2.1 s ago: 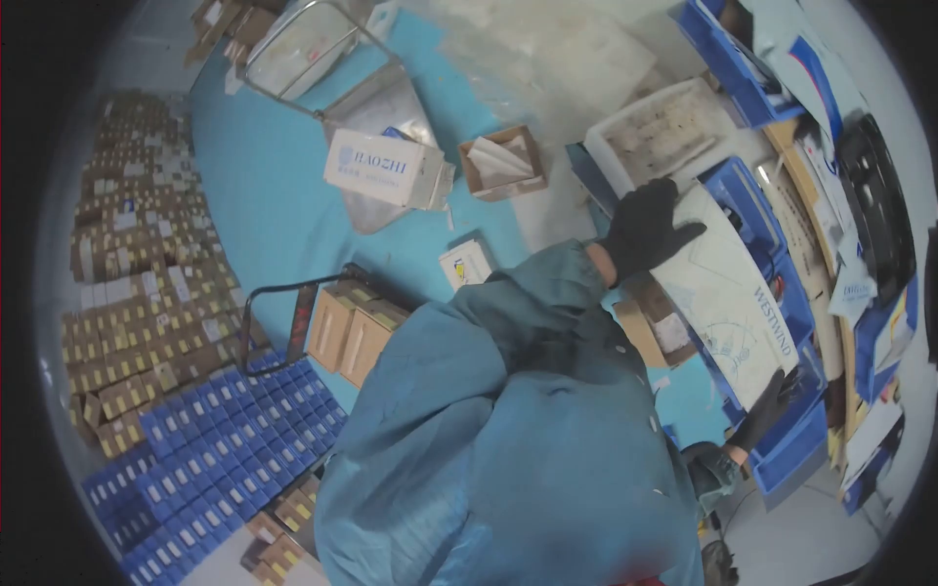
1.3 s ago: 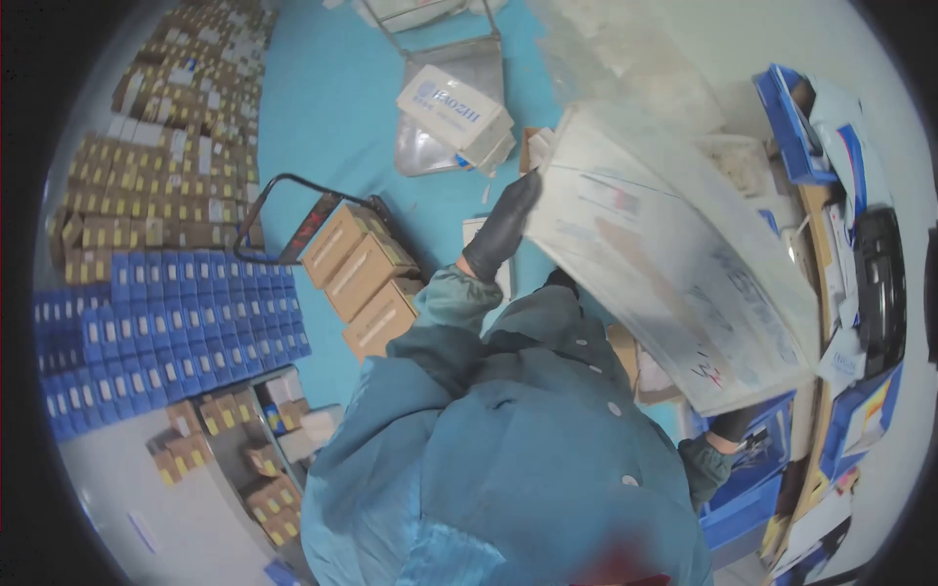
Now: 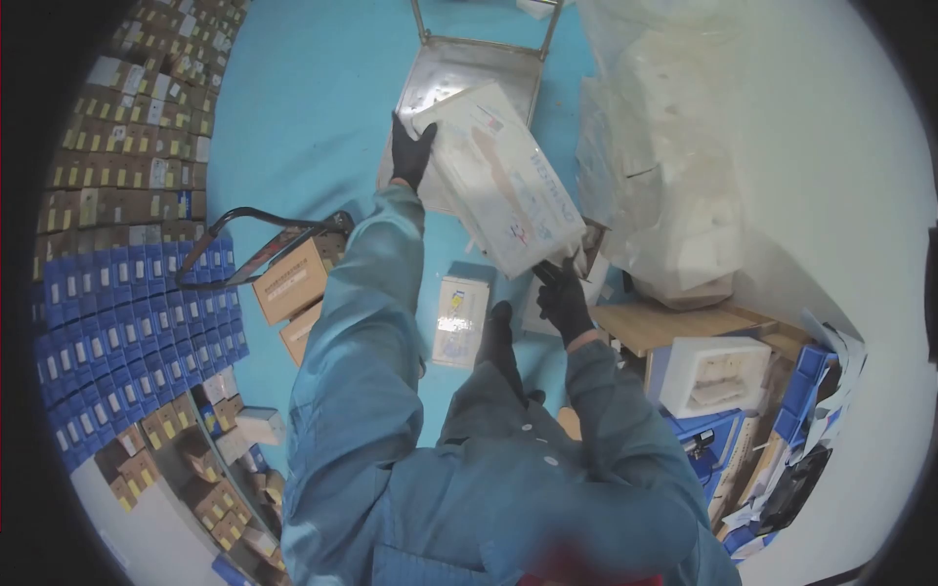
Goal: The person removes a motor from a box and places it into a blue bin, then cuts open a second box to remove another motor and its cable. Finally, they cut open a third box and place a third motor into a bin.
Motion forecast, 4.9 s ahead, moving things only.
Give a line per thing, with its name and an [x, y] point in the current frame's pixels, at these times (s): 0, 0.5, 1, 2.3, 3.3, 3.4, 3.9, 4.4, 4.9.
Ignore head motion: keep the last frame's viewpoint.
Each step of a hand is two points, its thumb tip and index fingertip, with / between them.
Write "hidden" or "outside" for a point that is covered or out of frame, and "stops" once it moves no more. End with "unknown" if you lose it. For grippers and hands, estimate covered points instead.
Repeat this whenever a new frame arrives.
white HAOZHI box with yellow sticker: [460, 321] [460, 321] [460, 321] [457, 321] [493, 339] [494, 339] [498, 332] [480, 347] [542, 412]
black utility knife: [545, 272] [589, 336] [562, 409] [490, 346] [557, 354] [553, 352] hidden hidden hidden
left hand: [441, 125]/[409, 107] [470, 215]/[449, 191] [434, 415]/[427, 409] [440, 340]/[440, 345] [477, 357]/[484, 359] [468, 360]/[473, 356] [470, 357]/[483, 349] [445, 383]/[446, 384] [476, 387]/[492, 386]
right hand: [545, 276]/[553, 258] [580, 362]/[570, 342] [558, 419]/[558, 427] [477, 352]/[474, 356] [540, 355]/[543, 354] [541, 356]/[538, 354] [520, 367]/[517, 364] [516, 382]/[515, 376] [575, 465]/[578, 439]

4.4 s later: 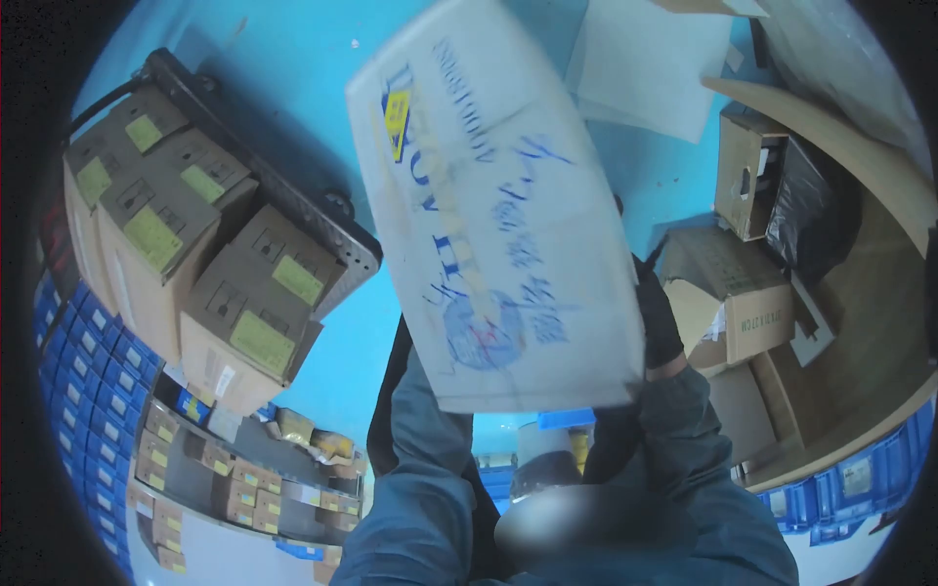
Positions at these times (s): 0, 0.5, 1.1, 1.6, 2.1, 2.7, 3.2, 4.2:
white HAOZHI box with yellow sticker: [495, 220] hidden hidden hidden hidden [843, 522] hidden hidden
black utility knife: hidden hidden hidden hidden hidden [726, 540] [797, 571] hidden
left hand: [430, 287]/[430, 290] [517, 552]/[610, 522] unknown
right hand: [618, 283]/[610, 261] outside/[813, 554] [817, 569]/[799, 585] [809, 583]/[808, 581] unknown

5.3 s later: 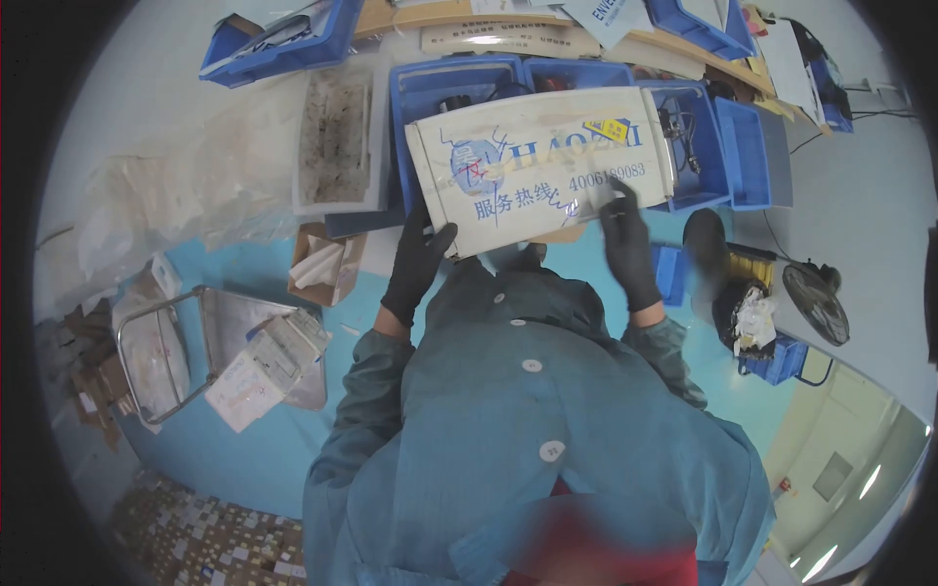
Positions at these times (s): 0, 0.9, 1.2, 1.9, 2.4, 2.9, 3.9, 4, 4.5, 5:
black utility knife: [614, 185] [503, 197] [503, 197] [503, 200] [505, 196] [507, 194] [464, 167] [460, 166] [477, 155] [465, 162]
right hand: [609, 203]/[614, 186] [530, 235]/[518, 192] [530, 236]/[520, 193] [529, 233]/[517, 195] [526, 233]/[521, 192] [532, 231]/[525, 189] [486, 180]/[495, 182] stops

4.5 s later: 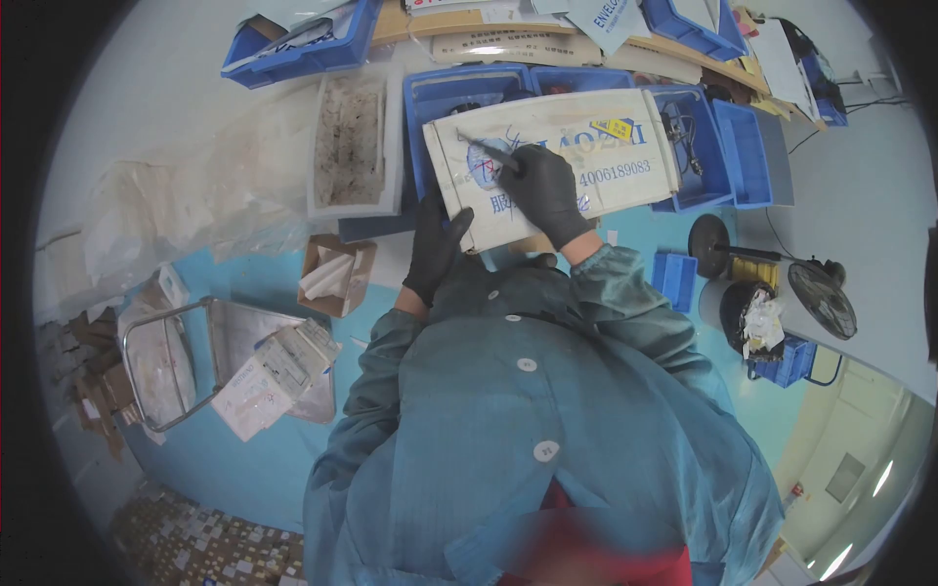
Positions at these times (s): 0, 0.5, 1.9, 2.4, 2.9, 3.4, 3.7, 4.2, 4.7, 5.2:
white HAOZHI box with yellow sticker: [551, 166] [550, 166] [549, 163] [565, 151] [568, 154] [600, 150] [599, 151] [595, 152] [599, 153] [574, 154]
black utility knife: [492, 152] [481, 160] [588, 121] [572, 126] [637, 132] [629, 134] [631, 130] [636, 128] [634, 125] [591, 160]
strip of beige tape: hidden hidden [525, 153] [531, 148] [560, 158] [554, 169] [557, 167] [570, 155] [577, 150] [565, 151]
left hand: [471, 207]/[462, 181] [467, 205]/[458, 182] [471, 207]/[461, 177] [545, 177]/[521, 140] [513, 157]/[517, 156] [520, 159]/[511, 184] [515, 152]/[517, 179] [542, 133]/[540, 148] [557, 132]/[549, 129] [541, 130]/[547, 137]
right hand: [503, 175]/[513, 178] [497, 179]/[508, 181] [550, 146]/[548, 154] [546, 145]/[551, 162] [620, 153]/[601, 152] [630, 156]/[610, 159] [629, 162]/[612, 165] [630, 155]/[609, 158] [635, 151]/[632, 173] [616, 169]/[594, 147]

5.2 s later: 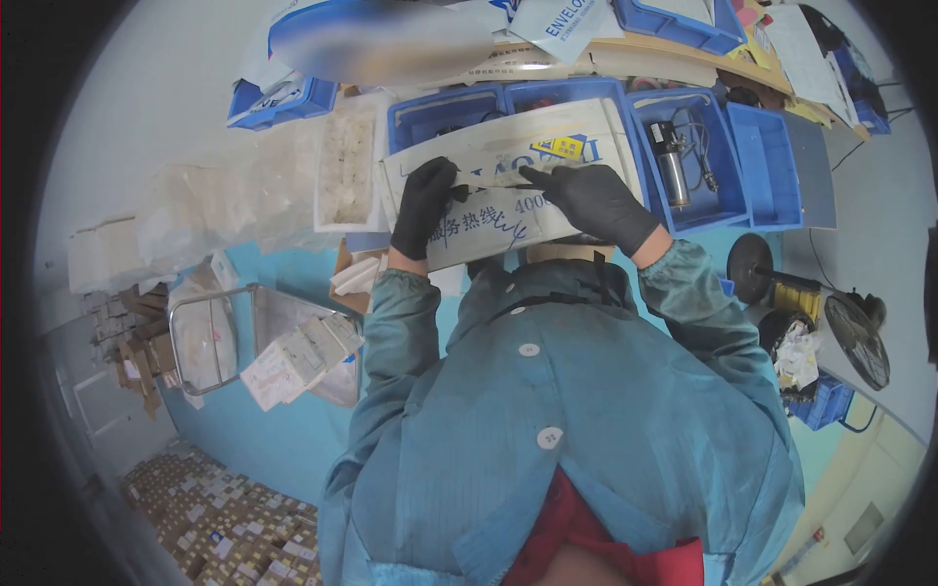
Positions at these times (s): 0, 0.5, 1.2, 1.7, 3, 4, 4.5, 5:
black utility knife: [525, 186] [522, 189] [529, 182] [529, 186] [575, 173] [510, 164] [522, 160] [579, 140]
strip of beige tape: [490, 180] [489, 181] [495, 177] [495, 178] [509, 178] [488, 181] [490, 181] [505, 181]
right hand: [557, 193]/[526, 172] [556, 194]/[531, 179] [561, 190]/[538, 175] [556, 190]/[536, 180] [597, 179]/[579, 169] [556, 160]/[508, 158] [576, 158]/[517, 151] [606, 156]/[569, 141]

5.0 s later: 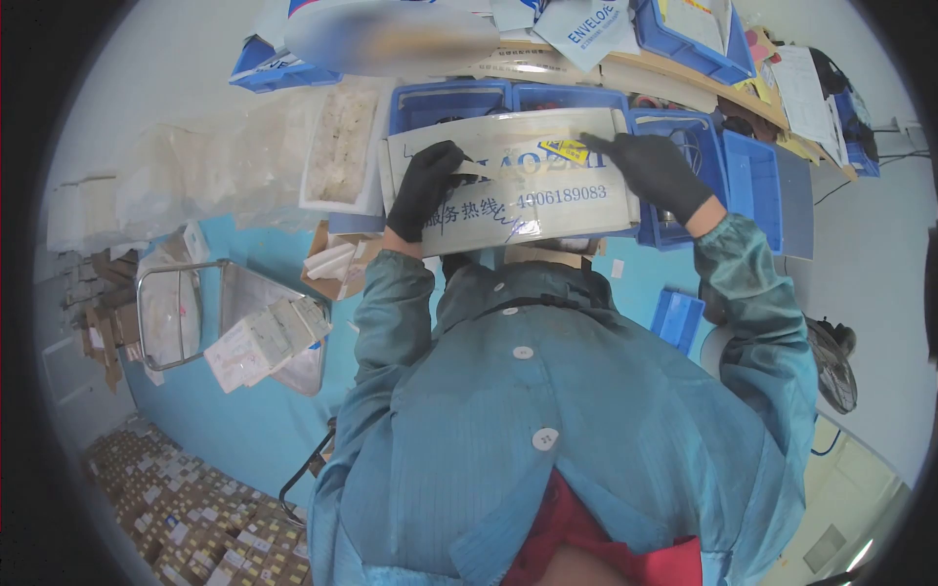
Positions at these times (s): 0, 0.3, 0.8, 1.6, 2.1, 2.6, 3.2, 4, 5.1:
black utility knife: [589, 145] [602, 145] [607, 144] [581, 127] [592, 142] [695, 235] [821, 254] [838, 216] hidden
strip of beige tape: [513, 174] [520, 172] [574, 163] [577, 150] [554, 161] [642, 227] [790, 233] [821, 227] [742, 148]
left hand: [464, 153]/[473, 160] [471, 147]/[483, 154] [553, 136]/[554, 156] [580, 132]/[580, 151] [509, 146]/[503, 172] [605, 209]/[591, 208] [765, 200]/[759, 202] [822, 238]/[815, 222] [732, 139]/[729, 137]
right hand: [613, 164]/[579, 145] [604, 164]/[592, 153] [607, 161]/[589, 156] [586, 157]/[572, 162] [598, 163]/[590, 168] [688, 243]/[691, 250] [809, 262]/[809, 255] [829, 231]/[831, 231] [755, 149]/[754, 137]

